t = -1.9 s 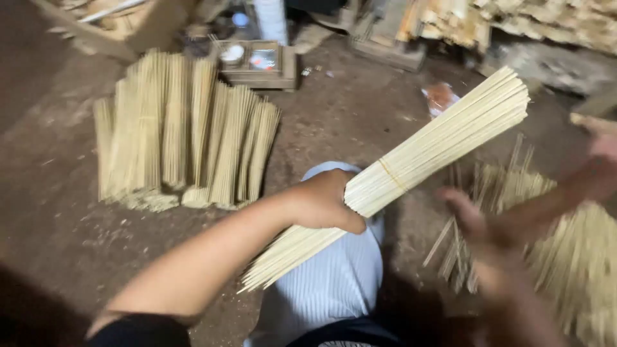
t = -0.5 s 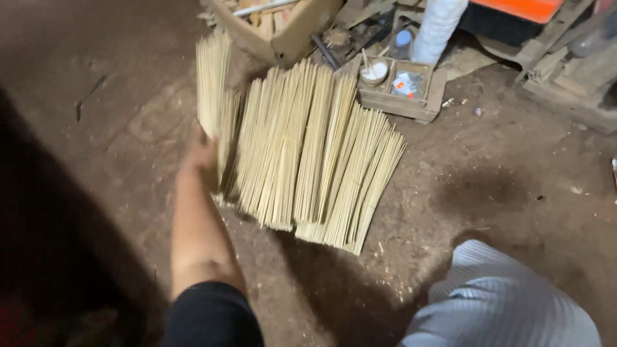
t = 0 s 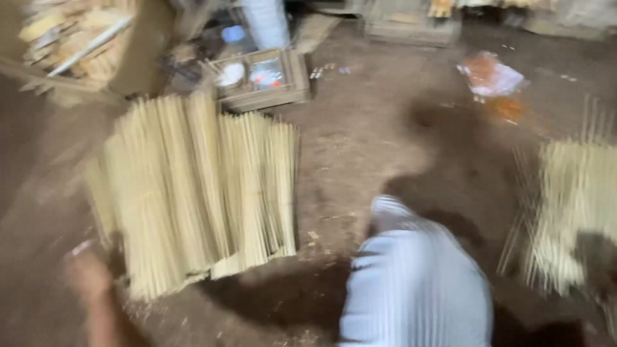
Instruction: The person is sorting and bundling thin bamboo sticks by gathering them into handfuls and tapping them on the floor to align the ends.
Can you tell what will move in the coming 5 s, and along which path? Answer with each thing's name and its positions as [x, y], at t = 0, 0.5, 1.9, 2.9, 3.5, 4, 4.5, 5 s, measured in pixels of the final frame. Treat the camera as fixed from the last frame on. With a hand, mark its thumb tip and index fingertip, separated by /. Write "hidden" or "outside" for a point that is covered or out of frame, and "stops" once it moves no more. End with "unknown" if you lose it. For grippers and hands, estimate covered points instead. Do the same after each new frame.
handful of loose bamboo sticks: hidden [567, 216] [480, 214] [503, 212] [519, 229] [420, 237] [416, 239] [416, 229]
left hand: [91, 248]/[94, 244] [316, 153]/[336, 133] [512, 234]/[481, 225] [481, 217]/[469, 187] [405, 244]/[400, 238] [351, 247]/[348, 247] [372, 257]/[370, 259] [380, 249]/[375, 251]

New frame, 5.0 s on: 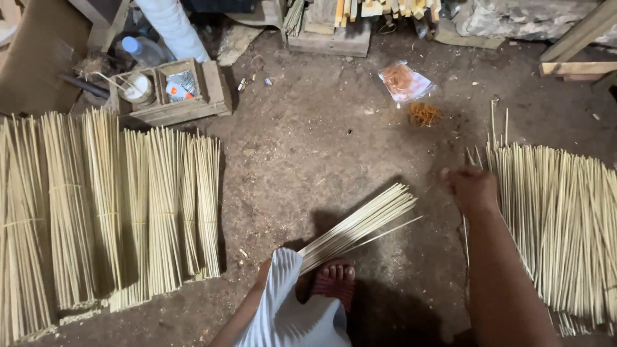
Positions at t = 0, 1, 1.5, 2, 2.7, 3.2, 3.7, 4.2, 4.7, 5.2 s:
handful of loose bamboo sticks: [347, 231] [348, 204] [349, 211] [348, 211] [346, 211] [344, 213] stops
left hand: [313, 255]/[310, 258] [368, 246]/[342, 234] [365, 262]/[348, 244] [343, 274]/[352, 250] [363, 254]/[347, 242] [360, 260]/[341, 249] [362, 256]/[346, 246] [359, 262]/[342, 254] [366, 256]/[346, 247] [358, 262]/[344, 254]
right hand: [452, 175]/[450, 178] [362, 236]/[362, 239] [371, 242]/[365, 243] [363, 239]/[365, 244] [362, 238]/[366, 239] [363, 241]/[367, 239] [363, 240]/[367, 237] [360, 243]/[366, 239] [363, 244]/[369, 240] [369, 245]/[376, 241]

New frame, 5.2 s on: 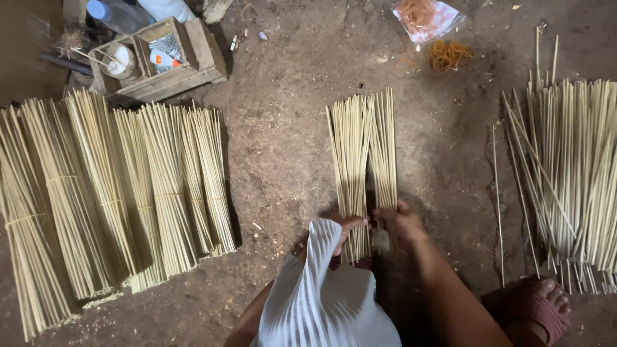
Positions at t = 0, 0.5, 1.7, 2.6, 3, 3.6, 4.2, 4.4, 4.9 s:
right hand: [383, 210]/[391, 205] [378, 214]/[384, 206] [384, 216]/[390, 209] [375, 214]/[381, 209] [369, 214]/[376, 212] [379, 217]/[385, 210] [372, 217]/[376, 214] stops

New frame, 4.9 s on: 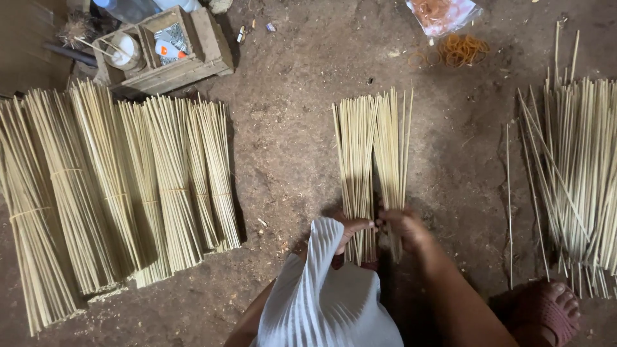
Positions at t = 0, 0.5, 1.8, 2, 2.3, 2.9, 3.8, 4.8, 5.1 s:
handful of loose bamboo sticks: [358, 178] [356, 178] [357, 179] [357, 179] [356, 180] [337, 170] [358, 134] [386, 177] [380, 175]
small bunch of loose bamboo sticks: [391, 173] [391, 175] [390, 176] [391, 177] [391, 177] [393, 160] [317, 103] stops
left hand: [382, 226]/[358, 214] [350, 248]/[371, 226] [371, 231]/[361, 216] [361, 234]/[351, 216] [366, 236]/[356, 222] [362, 227]/[352, 221] [379, 195]/[369, 191] [399, 227]/[376, 208] [393, 224]/[371, 209]
right hand: [380, 213]/[386, 210] [376, 211]/[383, 214] [379, 219]/[387, 210] [378, 224]/[387, 216] [377, 221]/[385, 216] [374, 215]/[385, 203] [386, 172]/[400, 155] [403, 204]/[399, 206] [400, 206]/[404, 202]

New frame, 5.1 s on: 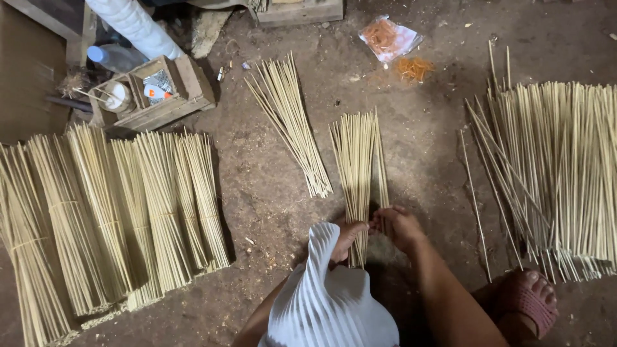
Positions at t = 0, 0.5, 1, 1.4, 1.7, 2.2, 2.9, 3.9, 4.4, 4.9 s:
left hand: [374, 229]/[354, 219] [375, 224]/[348, 218] [373, 222]/[353, 217] [365, 227]/[350, 221] [368, 226]/[352, 216] [365, 223]/[351, 216] [368, 218]/[352, 213] [360, 221]/[343, 215] [362, 222]/[344, 215] [365, 217]/[348, 211]
right hand: [376, 211]/[382, 208] [367, 211]/[372, 209] [367, 209]/[373, 209] [362, 211]/[371, 206] [369, 207]/[373, 205] [371, 210]/[381, 205] [363, 207]/[369, 205] [367, 214]/[375, 208] [362, 206]/[369, 204] [360, 205]/[367, 201]

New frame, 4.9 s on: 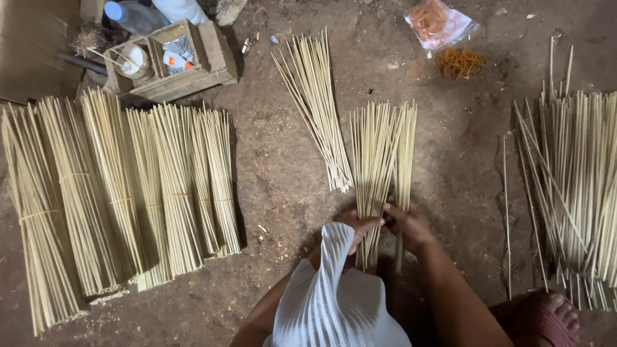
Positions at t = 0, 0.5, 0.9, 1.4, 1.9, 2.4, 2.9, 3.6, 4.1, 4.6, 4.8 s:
handful of loose bamboo sticks: [372, 181] [369, 181] [369, 182] [368, 181] [370, 172] stops
left hand: [387, 220]/[367, 209] [379, 217]/[355, 209] [379, 218]/[362, 210] [380, 218]/[357, 210] [388, 215]/[376, 206] [371, 199]/[356, 196] [370, 206]/[364, 195] [374, 206]/[365, 200] [380, 206]/[374, 196] stops
right hand: [384, 207]/[390, 203] [389, 215]/[397, 212] [391, 212]/[398, 208] [386, 208]/[391, 208] [390, 209]/[396, 204] [387, 203]/[397, 197] [385, 198]/[390, 192] [379, 201]/[388, 196] [386, 197]/[396, 191] [387, 201]/[400, 198] [386, 196]/[393, 196]

